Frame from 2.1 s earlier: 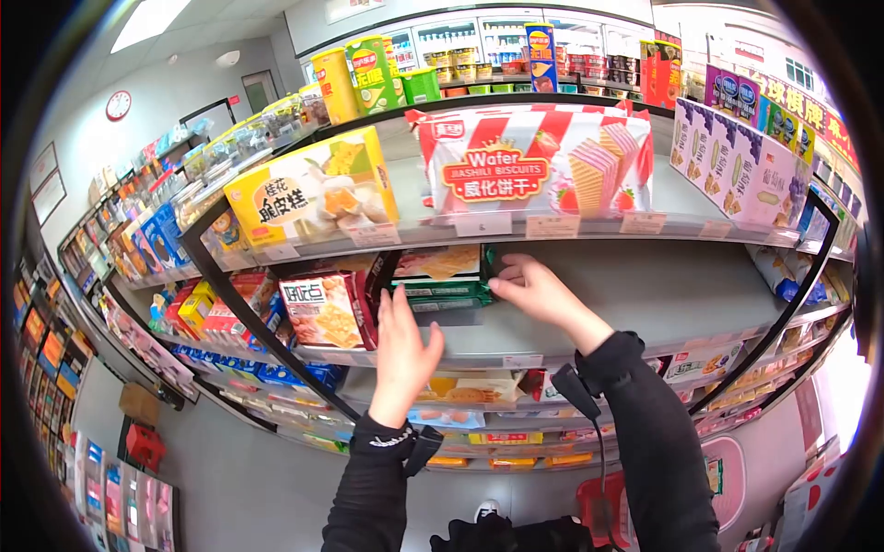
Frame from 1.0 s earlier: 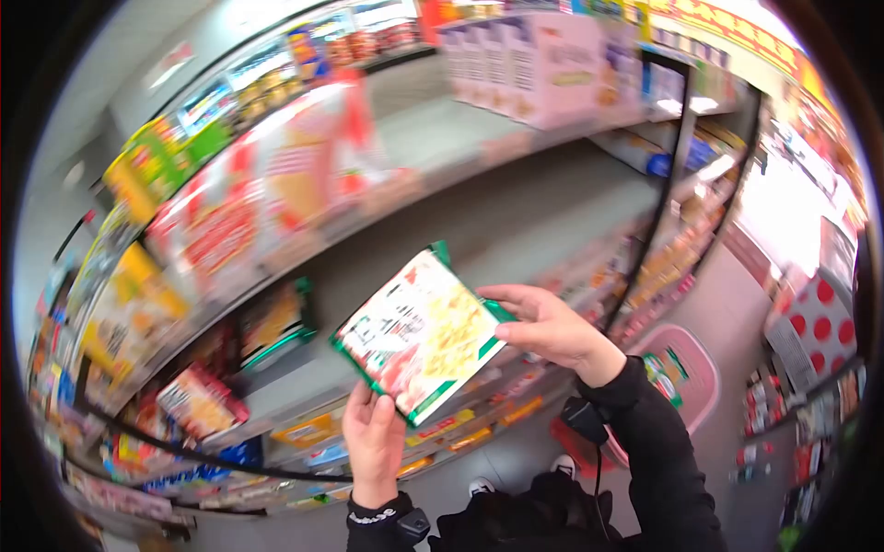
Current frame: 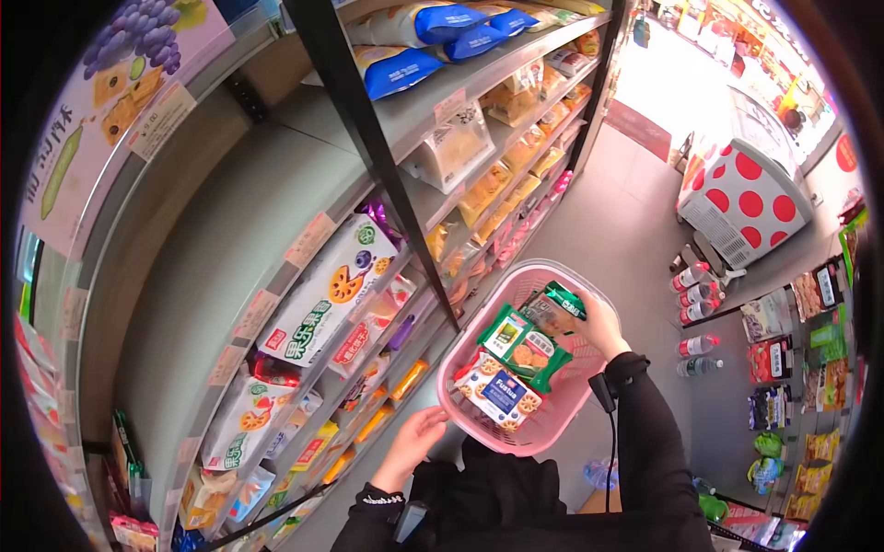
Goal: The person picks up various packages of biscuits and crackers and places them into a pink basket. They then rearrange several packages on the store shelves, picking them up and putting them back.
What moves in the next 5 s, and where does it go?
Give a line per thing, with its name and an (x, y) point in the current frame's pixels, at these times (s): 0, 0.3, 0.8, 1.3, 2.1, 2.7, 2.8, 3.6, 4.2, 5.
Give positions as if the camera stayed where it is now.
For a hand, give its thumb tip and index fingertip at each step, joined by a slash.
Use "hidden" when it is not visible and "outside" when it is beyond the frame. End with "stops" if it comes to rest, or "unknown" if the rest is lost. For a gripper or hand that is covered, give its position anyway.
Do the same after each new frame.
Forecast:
green-edged cracker pack: (557, 309) (539, 309) (540, 304) (544, 303) stops
green-edged cracker pack: (127, 444) (127, 444) (127, 444) (127, 444) (120, 449) (236, 439) (315, 428) (530, 324) (526, 333) (522, 338)
left hand: (443, 426)/(442, 404) (413, 443)/(414, 430) (358, 460)/(358, 442) (130, 515)/(115, 503) (114, 482)/(98, 468) (259, 541)/(207, 496) (315, 527)/(272, 483) (470, 438)/(463, 407) (438, 462)/(433, 437) (143, 547)/(130, 537)
right hand: (576, 318)/(577, 291) (554, 318)/(554, 295) (551, 292)/(553, 270) (167, 516)/(155, 497) (108, 456)/(117, 438) (282, 494)/(276, 412) (364, 481)/(365, 399) (556, 334)/(559, 309) (545, 337)/(536, 318) outside/(172, 530)

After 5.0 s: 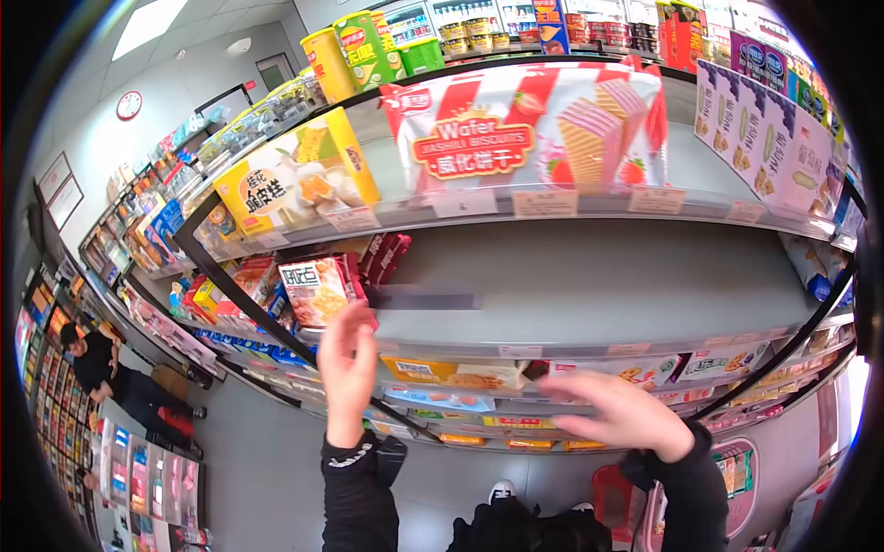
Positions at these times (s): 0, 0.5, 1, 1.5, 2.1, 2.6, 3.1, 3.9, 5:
red-edged cracker pack: (320, 290) (322, 292) (337, 304) (679, 435) (681, 506) stops
red-edged cracker pack: (373, 258) (373, 258) (373, 258) (373, 258) (373, 258) (373, 258) (373, 258) (345, 262) (640, 391)
left hand: (367, 328)/(362, 303) (315, 310)/(288, 288) (319, 338)/(288, 314) (641, 470)/(652, 422) (682, 496)/(678, 488) (686, 490)/(691, 477) (582, 439)/(584, 414) (313, 256)/(320, 250) (590, 438)/(584, 410)
right hand: (559, 425)/(548, 384) (350, 317)/(363, 286) (391, 354)/(399, 300) (703, 449)/(706, 426) (686, 521)/(678, 521) (690, 512)/(681, 519) (667, 474)/(664, 455) (360, 267)/(368, 256) (675, 430)/(688, 382)

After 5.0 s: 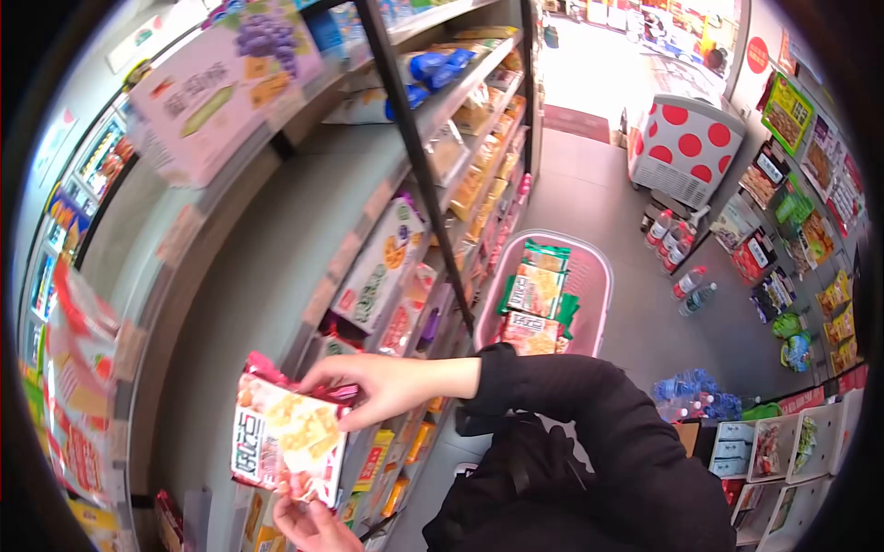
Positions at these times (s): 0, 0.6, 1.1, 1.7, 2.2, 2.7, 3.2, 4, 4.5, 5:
red-edged cracker pack: (290, 439) (561, 295) (587, 283) (584, 289) hidden hidden hidden (585, 284) stops
red-edged cracker pack: (168, 522) (168, 522) (168, 522) (168, 522) (168, 522) (168, 522) (172, 536) outside (323, 459) (572, 314)
left hand: (313, 503)/(290, 491) (536, 343)/(521, 323) (506, 377)/(500, 365) (486, 400)/(479, 391) (352, 455)/(337, 438) outside outside/(176, 550) outside (349, 519)/(307, 498) (526, 380)/(507, 345)
right hand: (346, 424)/(303, 388) (587, 288)/(583, 283) (587, 281)/(599, 271) (581, 283)/(595, 268) (478, 354)/(456, 338) outside/(185, 549) (173, 545)/(176, 526) (193, 532)/(169, 505) (387, 451)/(358, 393) (588, 322)/(590, 305)

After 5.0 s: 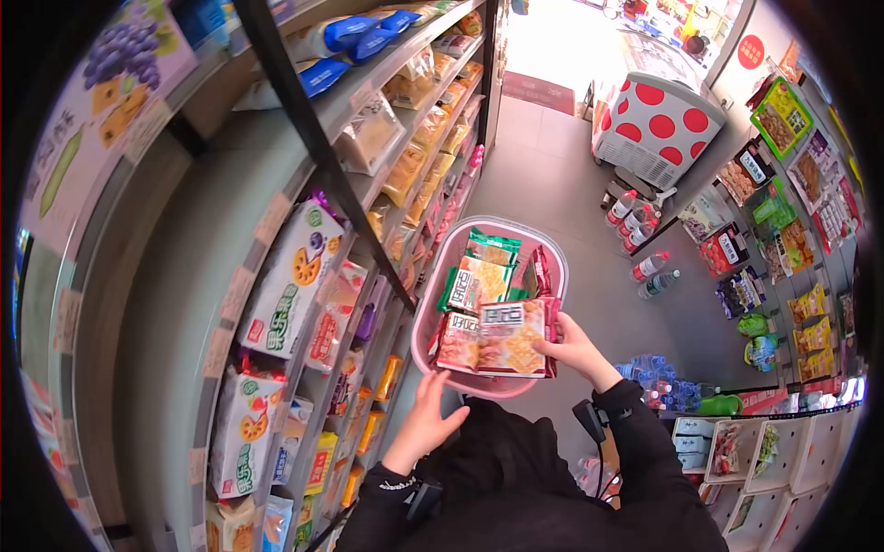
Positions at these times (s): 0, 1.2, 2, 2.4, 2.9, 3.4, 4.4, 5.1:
red-edged cracker pack: (515, 338) (528, 316) (380, 549) stops
yellow and white digestive biscuit pack: (232, 527) (232, 527) (232, 527) (240, 535) outside outside (147, 542) (153, 542)
left hand: (461, 408)/(440, 368) (367, 473)/(356, 456) outside outside outside outside unknown
right hand: (535, 344)/(539, 319) (525, 334)/(529, 306) (263, 533)/(235, 508) (244, 523)/(233, 508) outside outside (140, 534)/(124, 521) outside

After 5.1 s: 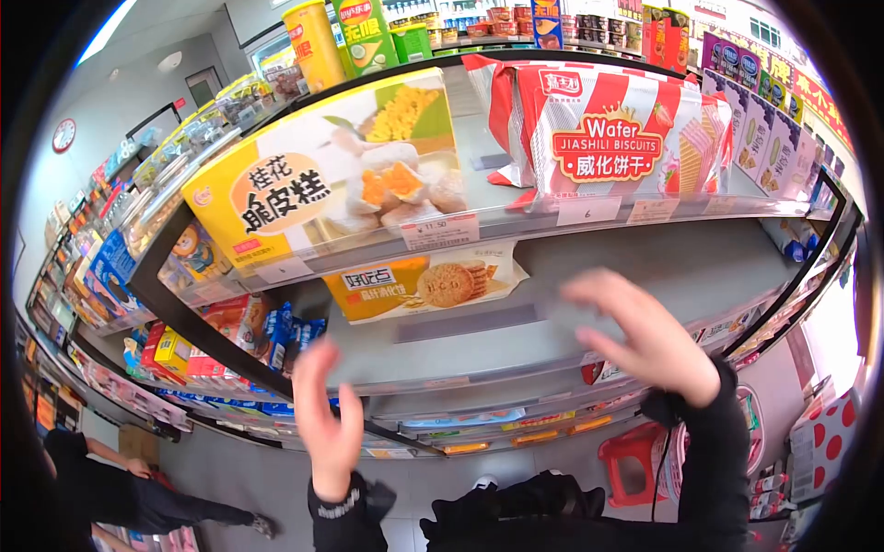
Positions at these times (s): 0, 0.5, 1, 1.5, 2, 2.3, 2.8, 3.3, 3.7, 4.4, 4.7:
yellow and white digestive biscuit pack: hidden hidden hidden hidden (472, 423) (473, 443) (440, 299) (425, 276) (447, 287) (440, 283) (440, 283)
left hand: (351, 389)/(327, 350) (432, 372)/(422, 360) (408, 363)/(405, 354) (399, 369)/(397, 357) (400, 460)/(389, 435) (387, 498)/(359, 452) (344, 339)/(333, 304) (345, 294)/(330, 260) (349, 328)/(331, 296) (412, 380)/(408, 369) (416, 361)/(412, 353)
right hand: (589, 337)/(575, 298) (541, 379)/(545, 357) (554, 348)/(550, 330) (550, 352)/(544, 335) (556, 433)/(539, 394) (579, 452)/(555, 415) (563, 321)/(547, 270) (540, 307)/(518, 249) (564, 338)/(545, 288) (545, 381)/(547, 359) (537, 374)/(541, 354)

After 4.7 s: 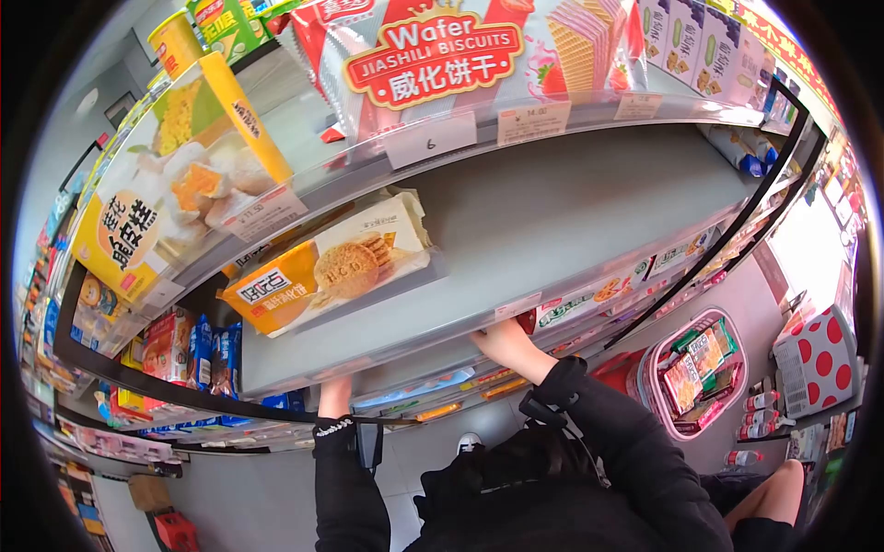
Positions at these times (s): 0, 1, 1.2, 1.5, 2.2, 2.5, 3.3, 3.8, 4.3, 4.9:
yellow and white digestive biscuit pack: hidden (417, 415) (404, 442) (328, 374) (317, 316) (314, 321) (311, 323) (320, 328) (325, 321) (316, 325)
left hand: (344, 342)/(340, 334) (355, 458)/(345, 440) (345, 493)/(323, 476) (256, 442)/(228, 430) (246, 361)/(230, 348) (244, 364)/(229, 349) (212, 359)/(197, 334) (212, 338)/(225, 311) (202, 336)/(215, 307) (202, 351)/(206, 323)
right hand: (468, 332)/(469, 309) (497, 405)/(497, 375) (509, 437)/(502, 405) (483, 368)/(477, 333) (430, 308)/(427, 274) (428, 314)/(423, 277) (447, 264)/(460, 212) (390, 246)/(394, 237) (389, 173)/(388, 186) (408, 200)/(415, 185)

